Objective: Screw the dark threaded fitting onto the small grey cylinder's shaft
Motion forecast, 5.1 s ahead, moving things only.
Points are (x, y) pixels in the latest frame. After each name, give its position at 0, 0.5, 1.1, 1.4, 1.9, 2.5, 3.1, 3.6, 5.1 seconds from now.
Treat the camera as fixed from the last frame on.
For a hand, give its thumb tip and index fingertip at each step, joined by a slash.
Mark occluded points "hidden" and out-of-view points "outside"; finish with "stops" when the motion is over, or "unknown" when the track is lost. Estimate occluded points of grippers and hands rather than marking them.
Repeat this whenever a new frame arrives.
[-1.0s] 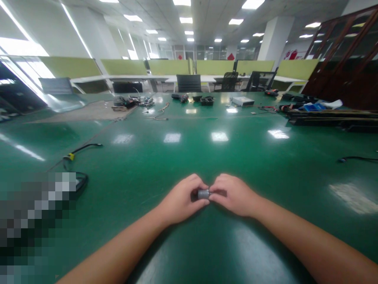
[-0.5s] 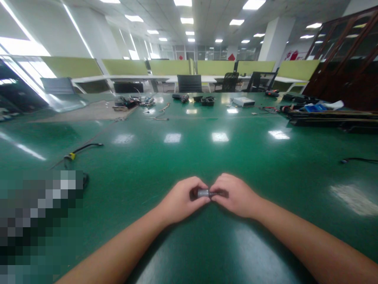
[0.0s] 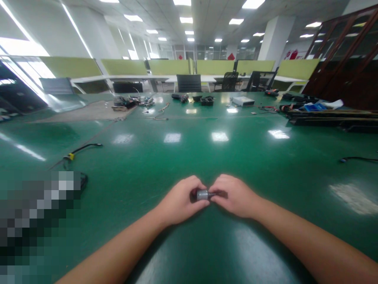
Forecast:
dark threaded fitting: (212, 194) (212, 194) (214, 195) (215, 194) (216, 193) (218, 192) (221, 191) (225, 191) (211, 193)
right hand: (213, 199)/(210, 197) (214, 199)/(211, 198) (217, 199)/(212, 198) (217, 199)/(212, 198) (218, 196)/(215, 195) (219, 196)/(218, 194) (222, 194)/(221, 193) (228, 193)/(226, 193) (213, 199)/(210, 196)

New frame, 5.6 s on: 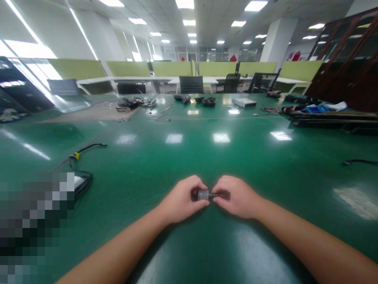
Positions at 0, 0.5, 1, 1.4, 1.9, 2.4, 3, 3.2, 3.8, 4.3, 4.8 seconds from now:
dark threaded fitting: (214, 195) (217, 195) (218, 195) (219, 192) (223, 191) (229, 189) (212, 193) stops
right hand: (216, 200)/(214, 198) (219, 199)/(217, 199) (219, 199)/(219, 197) (220, 196)/(220, 194) (224, 195)/(223, 194) (232, 191)/(231, 191) (214, 197)/(212, 195) (216, 198)/(209, 191) (215, 196)/(212, 194) (215, 199)/(212, 197) (216, 199)/(213, 197)

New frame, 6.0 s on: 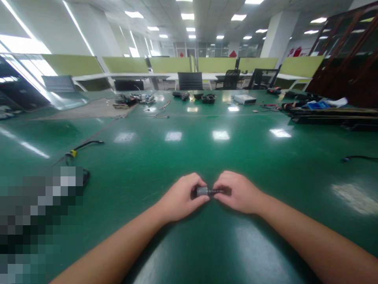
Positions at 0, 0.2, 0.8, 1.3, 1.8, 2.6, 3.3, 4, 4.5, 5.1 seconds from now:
dark threaded fitting: (216, 191) (217, 191) (221, 188) (229, 185) (224, 187) (211, 191) (212, 192) (213, 192) (215, 190) (218, 189)
right hand: (216, 196)/(215, 194) (218, 195)/(217, 194) (223, 192)/(221, 190) (230, 189)/(229, 188) (222, 191)/(222, 190) (212, 196)/(210, 194) (214, 197)/(211, 194) (215, 196)/(213, 194) (217, 194)/(215, 192) (221, 192)/(219, 192)

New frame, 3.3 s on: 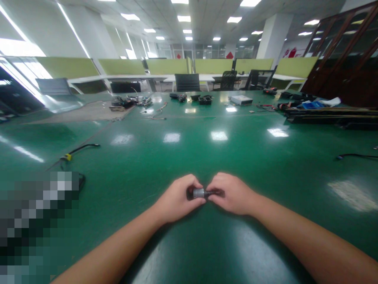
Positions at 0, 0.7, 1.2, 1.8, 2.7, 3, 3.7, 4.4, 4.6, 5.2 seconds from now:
dark threaded fitting: (209, 193) (210, 193) (212, 191) (215, 190) (221, 187) (223, 185) (207, 193) (208, 193) (209, 193) (213, 192)
right hand: (211, 198)/(208, 195) (212, 198)/(210, 196) (214, 195)/(212, 194) (217, 193)/(215, 193) (224, 189)/(222, 188) (226, 187)/(224, 187) (210, 197)/(207, 195) (212, 196)/(207, 195) (213, 196)/(208, 195) (216, 196)/(212, 195)

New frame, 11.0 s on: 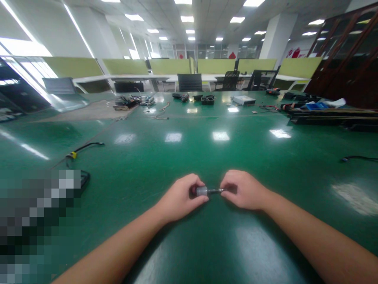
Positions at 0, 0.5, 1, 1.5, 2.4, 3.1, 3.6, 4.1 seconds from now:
dark threaded fitting: (223, 190) (228, 187) (211, 192) (211, 192) (211, 193) (215, 192) (221, 192) (226, 190)
right hand: (224, 193)/(223, 193) (230, 191)/(229, 191) (212, 199)/(210, 195) (214, 197)/(211, 194) (214, 197)/(211, 195) (217, 197)/(215, 194) (224, 195)/(221, 194) (229, 194)/(227, 193)

